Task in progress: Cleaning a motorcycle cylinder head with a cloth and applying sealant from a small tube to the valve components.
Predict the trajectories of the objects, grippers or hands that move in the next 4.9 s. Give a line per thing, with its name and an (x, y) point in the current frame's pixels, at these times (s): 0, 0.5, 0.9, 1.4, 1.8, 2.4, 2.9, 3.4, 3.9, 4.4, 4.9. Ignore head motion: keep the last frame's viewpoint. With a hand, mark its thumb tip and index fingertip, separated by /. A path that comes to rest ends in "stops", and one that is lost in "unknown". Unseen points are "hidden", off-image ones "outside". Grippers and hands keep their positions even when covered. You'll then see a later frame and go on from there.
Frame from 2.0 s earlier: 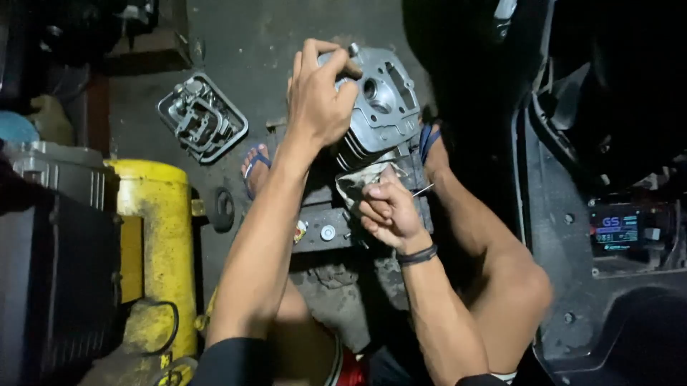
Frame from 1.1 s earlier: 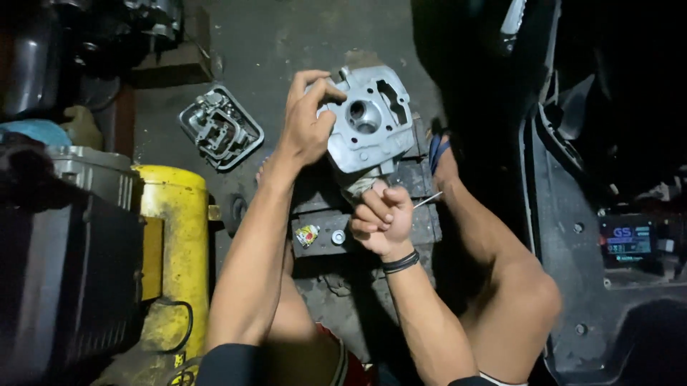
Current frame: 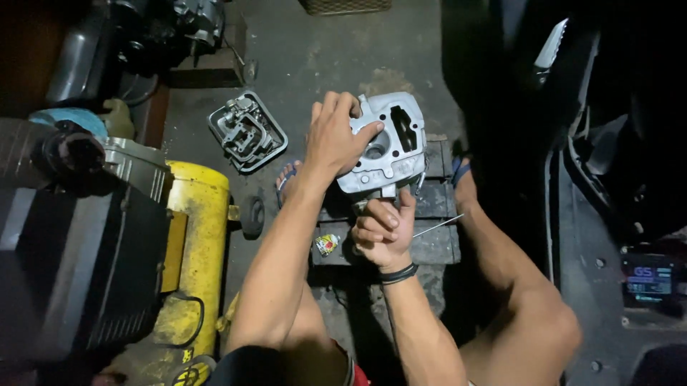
stained white cloth: (365, 205) (367, 219) (364, 209) (366, 214) (360, 209) (369, 210) (375, 208) (383, 211) (382, 205) (384, 217) (385, 213)
right hand: (410, 191)/(404, 220) (428, 209)/(404, 247) (432, 194)/(406, 230) (416, 205)/(391, 243) (360, 206)/(377, 235) (373, 222)/(383, 218) (380, 215)/(387, 225) (380, 231)/(393, 241) (375, 214)/(392, 222) (375, 240)/(392, 249) (379, 238)/(394, 220)

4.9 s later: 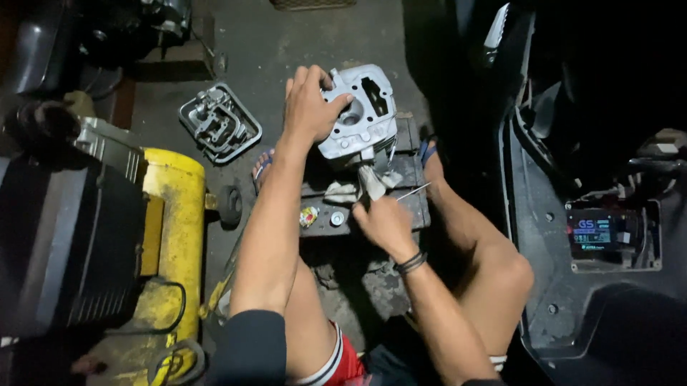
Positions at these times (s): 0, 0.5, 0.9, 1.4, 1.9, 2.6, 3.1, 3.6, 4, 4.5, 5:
silver motorcycle cylinder head: (355, 115) (353, 115) (354, 117) (353, 117) (354, 114) (344, 100) (344, 100) (344, 100) (344, 100) (349, 117) (355, 119)
stained white cloth: (363, 186) (354, 186) (348, 186) (342, 184) (345, 183) (397, 133) (385, 141) (432, 146) (493, 167) (447, 163) (432, 167)
left hand: (347, 97)/(325, 88) (345, 98)/(325, 89) (345, 99)/(325, 91) (347, 101)/(324, 92) (346, 97)/(326, 88) (397, 157)/(387, 99) (398, 133)/(387, 117) (396, 115)/(380, 94) (306, 78)/(295, 66) (334, 102)/(309, 90) (342, 109)/(318, 89)
right hand: (359, 208)/(372, 193) (387, 188)/(375, 190) (401, 179)/(371, 171) (406, 180)/(368, 163) (393, 182)/(370, 174) (439, 134)/(413, 115) (406, 171)/(398, 135) (455, 151)/(442, 164) (535, 157)/(510, 133) (454, 150)/(449, 134) (422, 166)/(423, 144)

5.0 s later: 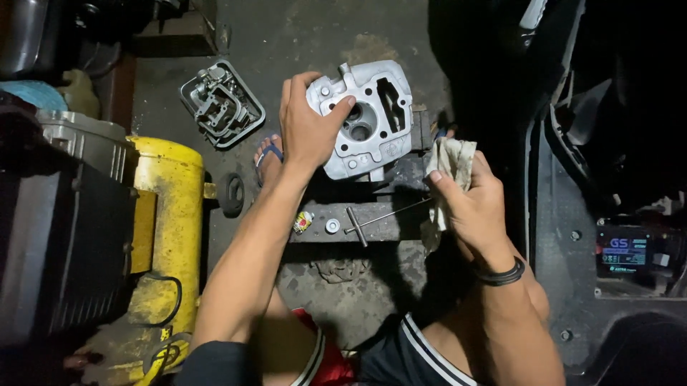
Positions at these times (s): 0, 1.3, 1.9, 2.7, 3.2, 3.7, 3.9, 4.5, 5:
silver motorcycle cylinder head: (361, 121) (367, 142) (358, 143) (365, 140) (366, 139) (363, 137) (362, 137) (363, 137) (367, 140)
stained white cloth: (448, 180) (435, 163) (423, 164) (388, 178) (381, 167) (395, 150) (398, 164) (385, 156) (383, 156)
left hand: (347, 103)/(320, 78) (354, 133)/(325, 106) (341, 136)/(310, 114) (366, 129)/(335, 107) (367, 127)/(338, 104) (370, 126)/(341, 98) stops
right hand: (436, 179)/(440, 152) (405, 168)/(430, 175) (405, 173)/(414, 163) (393, 193)/(401, 188) (395, 174)/(406, 180) (425, 147)/(445, 145) (418, 173)/(436, 177) (424, 161)/(415, 155) (411, 162)/(412, 159)

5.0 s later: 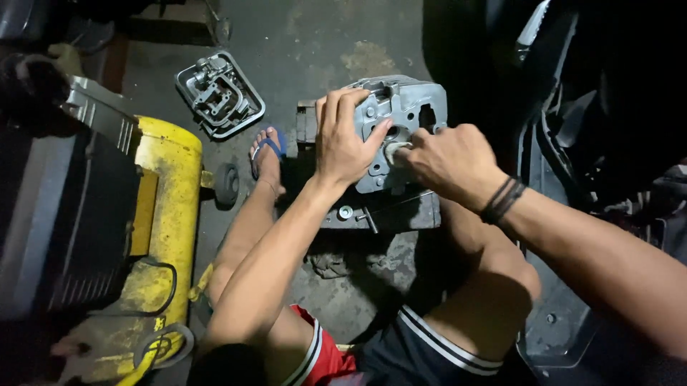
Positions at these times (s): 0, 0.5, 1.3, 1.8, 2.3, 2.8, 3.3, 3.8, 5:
stained white cloth: (397, 152) (399, 146) (409, 180) (411, 187) (405, 183) (382, 205) (395, 160) (399, 149) (394, 149)
right hand: (424, 159)/(424, 157) (422, 148)/(437, 149) (405, 173)/(421, 179) (400, 170)/(420, 180) (394, 169)/(408, 178) (378, 195)/(384, 173) (414, 177)/(421, 179) (432, 144)/(441, 140) (426, 141)/(445, 159)

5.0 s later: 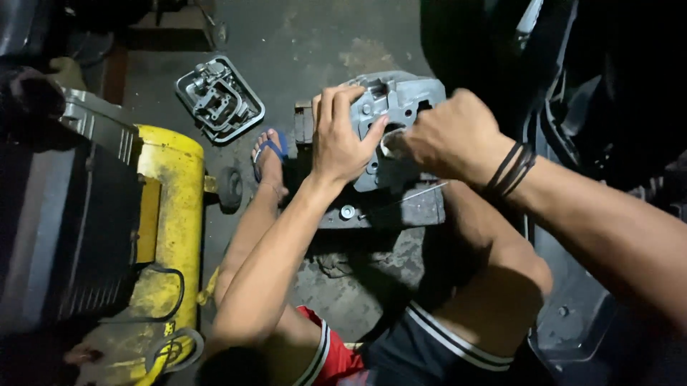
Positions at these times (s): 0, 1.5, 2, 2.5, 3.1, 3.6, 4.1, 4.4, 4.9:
silver motorcycle cylinder head: (390, 129) (397, 116) (383, 112) (375, 115) (379, 125) (368, 124) (371, 131) stops
stained white cloth: (392, 143) (451, 201) (478, 219) (461, 209) (449, 192) (420, 161) (441, 109) (428, 75) (495, 99)
left hand: (387, 119)/(365, 92) (377, 98)/(352, 73) (353, 90)/(328, 75) (339, 105)/(308, 99) (339, 125)/(302, 135) (341, 86)/(329, 72) (325, 121)/(303, 119) (339, 149)/(312, 148) (311, 135)/(296, 117)
right hand: (424, 133)/(444, 150) (462, 179)/(470, 190) (493, 198)/(497, 211) (461, 183)/(457, 198) (441, 175)/(444, 169) (390, 167)/(414, 143) (407, 112)/(424, 107) (398, 83)/(406, 83) (508, 92)/(502, 75)

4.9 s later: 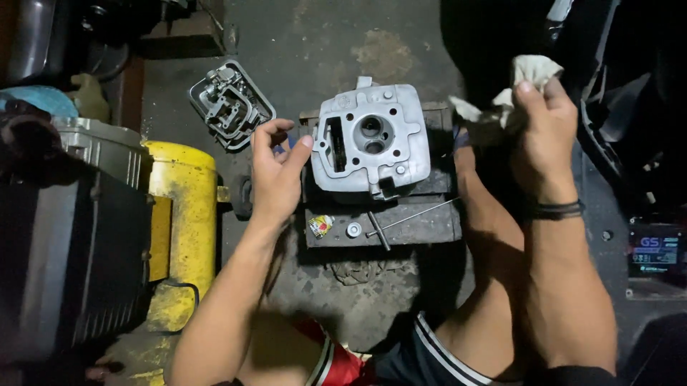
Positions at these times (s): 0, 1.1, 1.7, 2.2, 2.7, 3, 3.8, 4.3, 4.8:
stained white cloth: (510, 96) (483, 134) (398, 212) (391, 215) (408, 209) (401, 216) (397, 233) stops
small yellow sealant tube: (321, 225) (321, 225) (316, 228) (354, 213) (372, 207) (385, 211) (389, 217) (387, 214) (310, 180)
left hand: (307, 145)/(291, 126) (332, 216)/(324, 209) (314, 236)/(307, 217) (359, 219)/(358, 206) (373, 213)/(372, 203) (387, 222)/(384, 209) (394, 221)/(392, 212) (393, 221)/(389, 214) (321, 183)/(315, 176)
right hand: (525, 88)/(519, 69) (499, 126)/(478, 128) (415, 229)/(406, 210) (407, 223)/(408, 225) (399, 238)/(415, 237) (410, 225)/(414, 222) (402, 225)/(403, 209) (400, 221)/(401, 205) (381, 191)/(390, 146)

